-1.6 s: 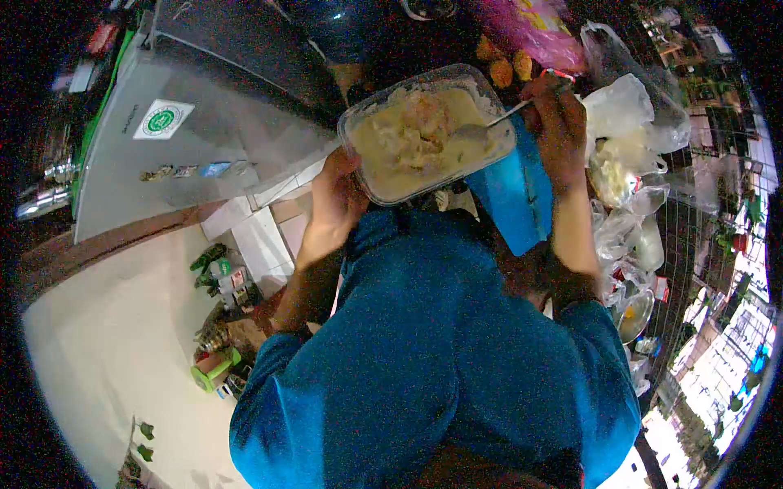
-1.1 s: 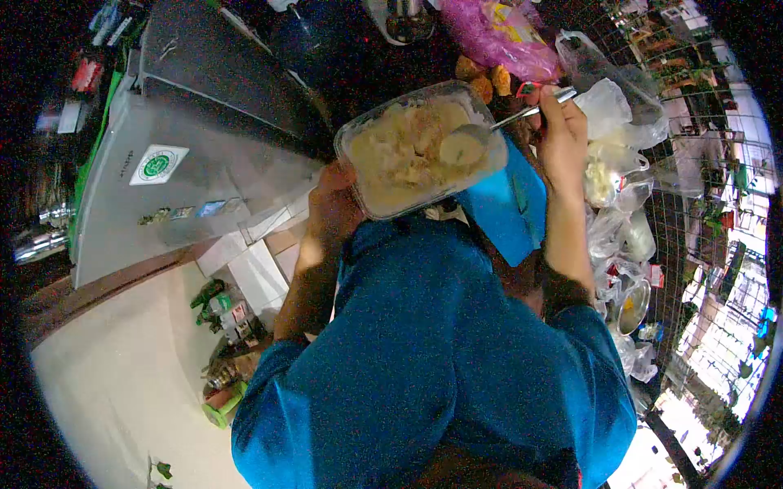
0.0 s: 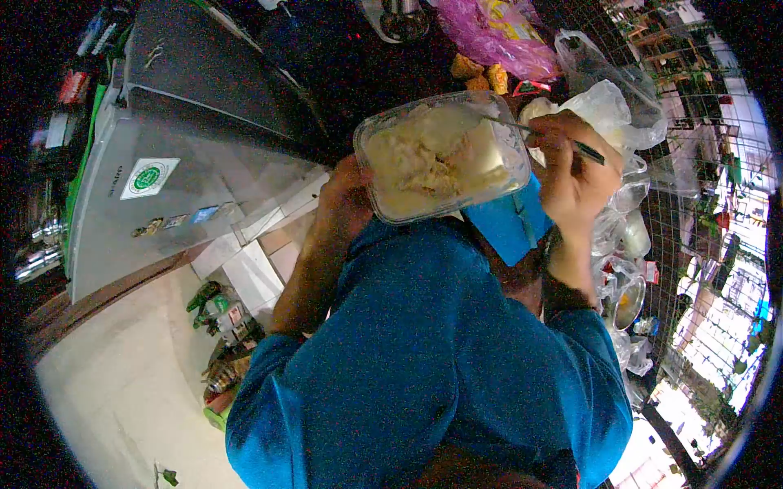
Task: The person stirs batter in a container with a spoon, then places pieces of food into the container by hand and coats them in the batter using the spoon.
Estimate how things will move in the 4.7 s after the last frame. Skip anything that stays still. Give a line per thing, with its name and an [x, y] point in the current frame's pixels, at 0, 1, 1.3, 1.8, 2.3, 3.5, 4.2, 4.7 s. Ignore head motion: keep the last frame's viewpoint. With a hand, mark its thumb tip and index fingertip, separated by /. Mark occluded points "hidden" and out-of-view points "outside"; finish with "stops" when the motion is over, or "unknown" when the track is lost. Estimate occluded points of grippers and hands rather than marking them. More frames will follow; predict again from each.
clear plastic container of batter: [442, 156] [437, 148] [446, 156] [432, 148] [424, 140] [437, 145] [432, 148] [435, 155]
metal spoon: [524, 128] [526, 116] [514, 100] [537, 123] [508, 124] [514, 127] [509, 114] [511, 118]
right hand: [555, 127]/[543, 123] [564, 88]/[546, 102] [561, 90]/[548, 92] [572, 121]/[562, 119] [535, 97]/[524, 111] [557, 118]/[544, 116] [536, 94]/[525, 108] [519, 106]/[510, 109]

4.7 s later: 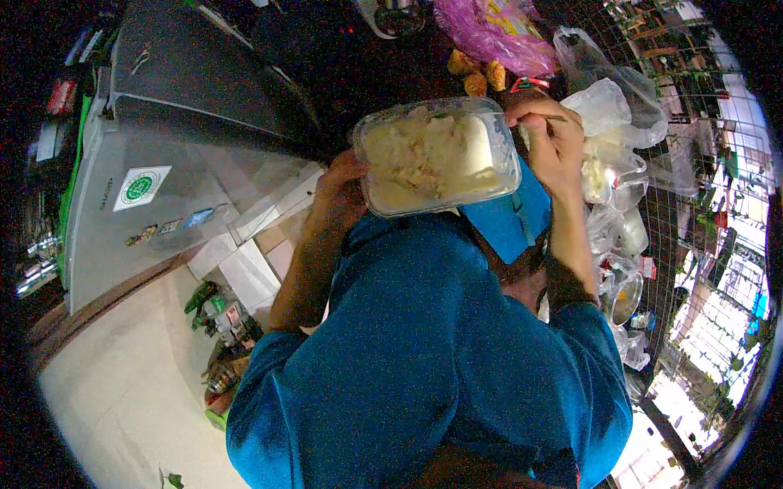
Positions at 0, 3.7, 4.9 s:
clear plastic container of batter: [437, 156] [416, 149] [414, 145]
metal spoon: [516, 121] [482, 121] [492, 116]
left hand: [361, 163]/[384, 143] [343, 163]/[369, 141] [338, 165]/[357, 138]
right hand: [526, 110]/[515, 111] [514, 82]/[502, 109] [528, 90]/[517, 103]

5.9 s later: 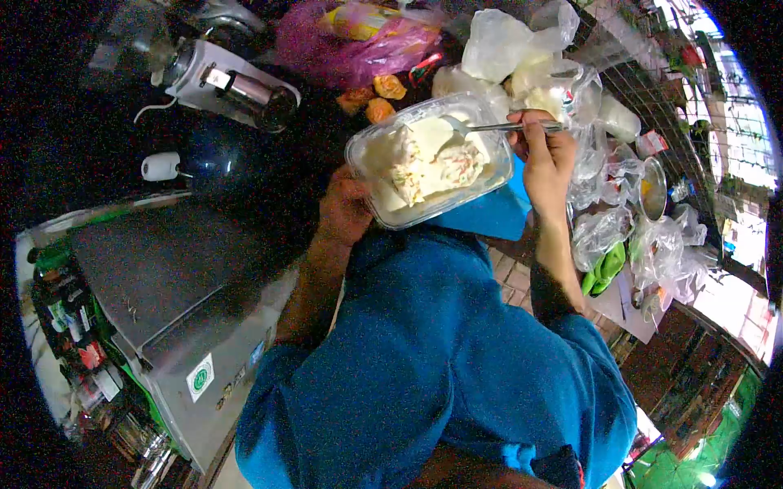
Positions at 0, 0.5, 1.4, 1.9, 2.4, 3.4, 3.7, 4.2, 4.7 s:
clear plastic container of batter: [428, 159] [450, 150] [467, 134] [474, 131] [482, 139] [469, 132] [469, 129] [463, 126] [458, 126]
metal spoon: [495, 127] [529, 117] [548, 124] [569, 136] [552, 129] [587, 139] [589, 142] [590, 146] [572, 147]
batter-coated piece of food: [458, 165] [481, 156] [497, 145] [506, 140] [507, 155] [498, 143] [496, 140] [489, 133] [488, 126]
left hand: [359, 187]/[374, 157] [378, 170]/[395, 142] [390, 135]/[412, 101] [400, 132]/[428, 96] [408, 132]/[434, 105] [393, 128]/[415, 108] [393, 127]/[416, 102] [386, 127]/[409, 103] [380, 127]/[403, 102]
right hand: [526, 116]/[511, 121] [571, 113]/[552, 112] [581, 123]/[576, 119] [589, 151]/[584, 143] [588, 126]/[571, 124] [633, 143]/[618, 137] [638, 148]/[622, 144] [639, 154]/[623, 150] [616, 158]/[606, 154]

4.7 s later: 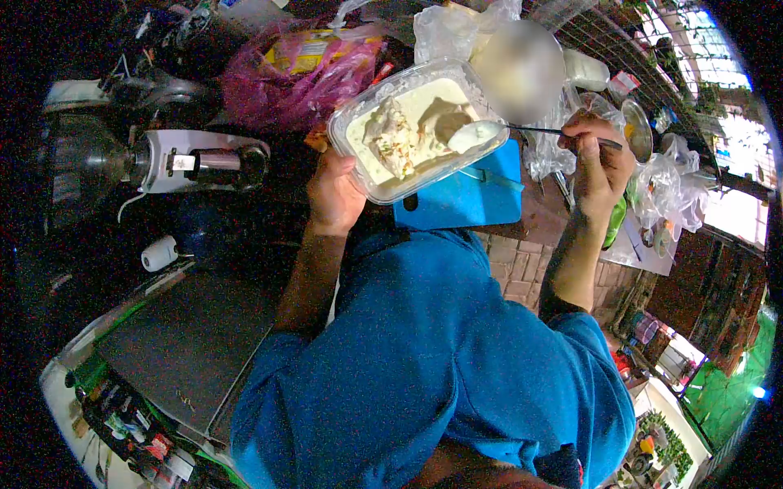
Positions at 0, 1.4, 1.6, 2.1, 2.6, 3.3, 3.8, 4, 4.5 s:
clear plastic container of batter: [418, 131] [419, 134] [420, 136] [418, 159] [417, 159] [416, 159] [415, 165] stops
metal spoon: [533, 130] [489, 111] [492, 114] [489, 135] [501, 138] [510, 144] [506, 138] [500, 138] [477, 131]
batter-coated piece of food: [444, 132] [444, 141] [449, 147] [441, 171] [445, 170] [448, 175] [453, 171] [451, 173] [445, 176]
left hand: [344, 159]/[360, 121] [345, 154]/[367, 127] [345, 155]/[369, 131] [344, 177]/[369, 150] unknown
right hand: [582, 132]/[571, 129] [537, 101]/[521, 102] [539, 90]/[524, 97] [518, 102]/[505, 116] [549, 111]/[530, 118] [565, 134]/[550, 134] [555, 121]/[534, 126] [560, 123]/[537, 127] [516, 114]/[501, 116]

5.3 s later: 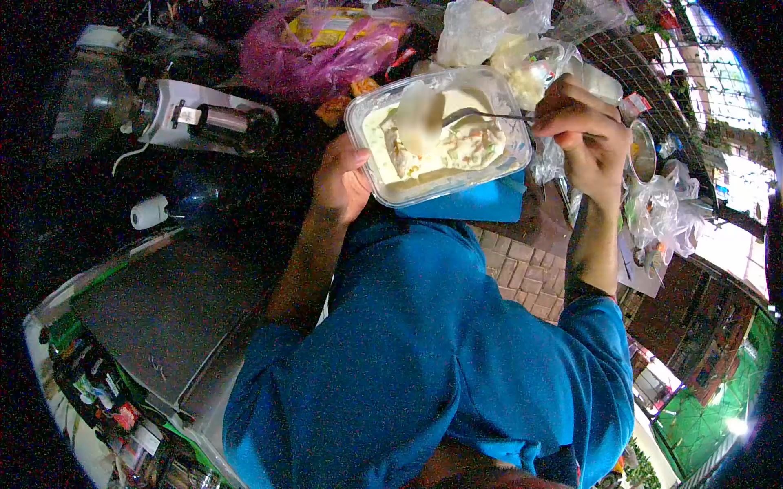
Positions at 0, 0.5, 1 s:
metal spoon: [509, 117] [525, 130] [525, 131]
left hand: [359, 153]/[386, 119] [357, 152]/[385, 119] [347, 137]/[383, 125]
right hand: [555, 144]/[542, 126] [589, 167]/[570, 139] [571, 165]/[562, 138]

